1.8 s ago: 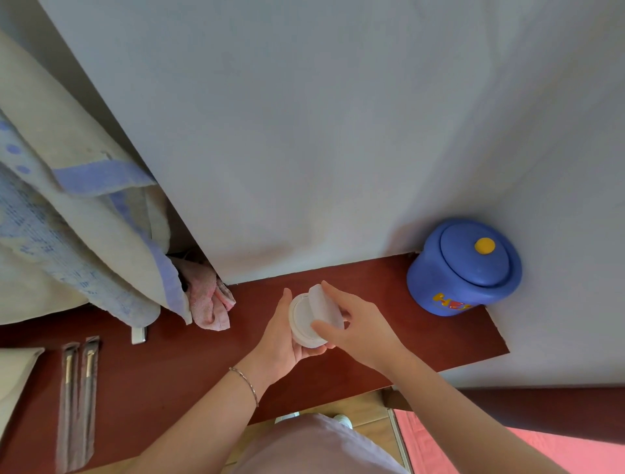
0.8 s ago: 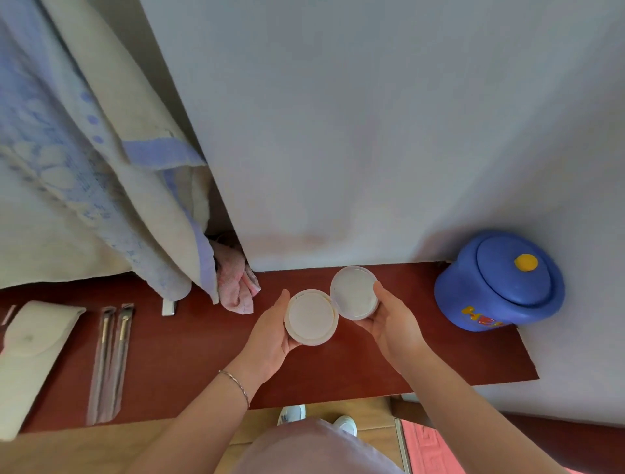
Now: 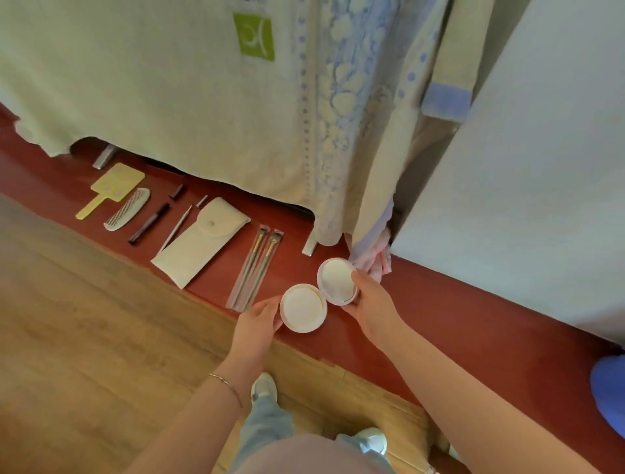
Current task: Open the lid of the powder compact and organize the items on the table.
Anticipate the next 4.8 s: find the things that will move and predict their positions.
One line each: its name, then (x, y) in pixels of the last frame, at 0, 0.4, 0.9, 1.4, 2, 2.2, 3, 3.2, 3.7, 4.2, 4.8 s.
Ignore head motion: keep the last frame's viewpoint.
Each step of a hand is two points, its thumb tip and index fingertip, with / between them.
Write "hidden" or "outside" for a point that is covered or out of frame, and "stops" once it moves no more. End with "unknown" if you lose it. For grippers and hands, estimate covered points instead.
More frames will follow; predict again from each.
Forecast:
white round powder compact: (319, 296) (320, 281) stops
cream snap pouch: (202, 240) (202, 240) (202, 240) (202, 240) (202, 240) (216, 237) (223, 240) (219, 238) (205, 240) stops
makeup brush in clear sleeve: (248, 267) (248, 267) (248, 267) (248, 267) (248, 267) (248, 267) (251, 246) (252, 248) (247, 260) (251, 253) (242, 260)
makeup brush in clear sleeve: (262, 272) (262, 272) (262, 272) (262, 272) (262, 272) (262, 272) (239, 236) (232, 235) (217, 227) (166, 212) (166, 212)
left hand: (276, 302)/(287, 296) (279, 278)/(287, 276) (262, 253)/(274, 247) (239, 261)/(249, 251) (185, 290)/(199, 269) (175, 275)/(192, 261) (209, 270)/(226, 250) (213, 264)/(231, 244) (215, 269)/(231, 248) (215, 270)/(230, 249) (223, 283)/(243, 265)
right hand: (344, 272)/(354, 267) (349, 260)/(362, 257) (358, 273)/(361, 266) (260, 270)/(273, 244) (215, 306)/(229, 277) (219, 295)/(230, 268) (228, 265)/(254, 247) (230, 267)/(254, 247) (239, 270)/(269, 254) (234, 268)/(252, 246) (275, 295)/(313, 276)

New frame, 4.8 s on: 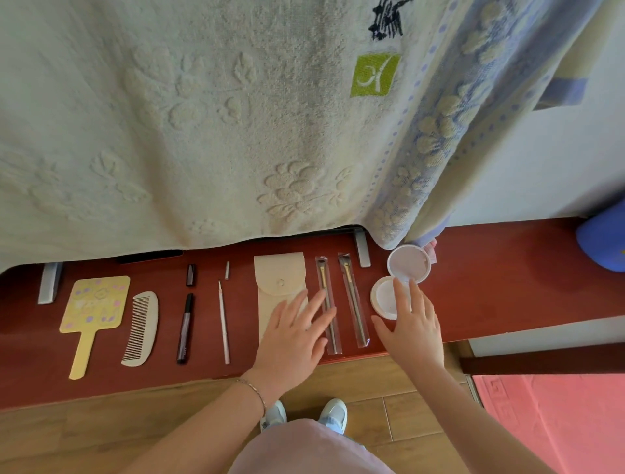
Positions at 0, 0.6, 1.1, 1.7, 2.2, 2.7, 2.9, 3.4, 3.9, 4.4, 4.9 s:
makeup brush in clear sleeve: (328, 304) (326, 300) (327, 304) (323, 284) stops
makeup brush in clear sleeve: (353, 300) (353, 300) (344, 280) stops
thin white makeup pencil: (224, 323) (224, 323) (224, 323) (224, 323) (218, 309) (223, 314) (222, 314) (213, 336) stops
dark makeup pen: (186, 328) (186, 328) (186, 328) (186, 328) (186, 328) (186, 328) (186, 328) (185, 323) (198, 316) (199, 309) (200, 339)
cream comb: (141, 328) (141, 328) (141, 328) (141, 328) (141, 328) (141, 328) (141, 328) (141, 328) (141, 328) (141, 328) (150, 320)
left hand: (325, 337)/(332, 308) (335, 359)/(338, 326) (322, 345)/(317, 312) (292, 350)/(289, 312) (229, 351)/(228, 325) (246, 361)/(238, 334) (250, 359)/(240, 333) (224, 349)/(215, 322) (210, 371)/(206, 334) (213, 359)/(206, 325) (178, 365)/(165, 334)
right hand: (375, 318)/(397, 281) (373, 317)/(408, 288) (333, 318)/(331, 290) (317, 309)/(315, 277) (239, 282)/(226, 271) (247, 289)/(238, 282) (246, 289)/(236, 283) (240, 274)/(230, 264) (200, 277)/(177, 270) (210, 280)/(188, 272) (180, 304)/(162, 293)

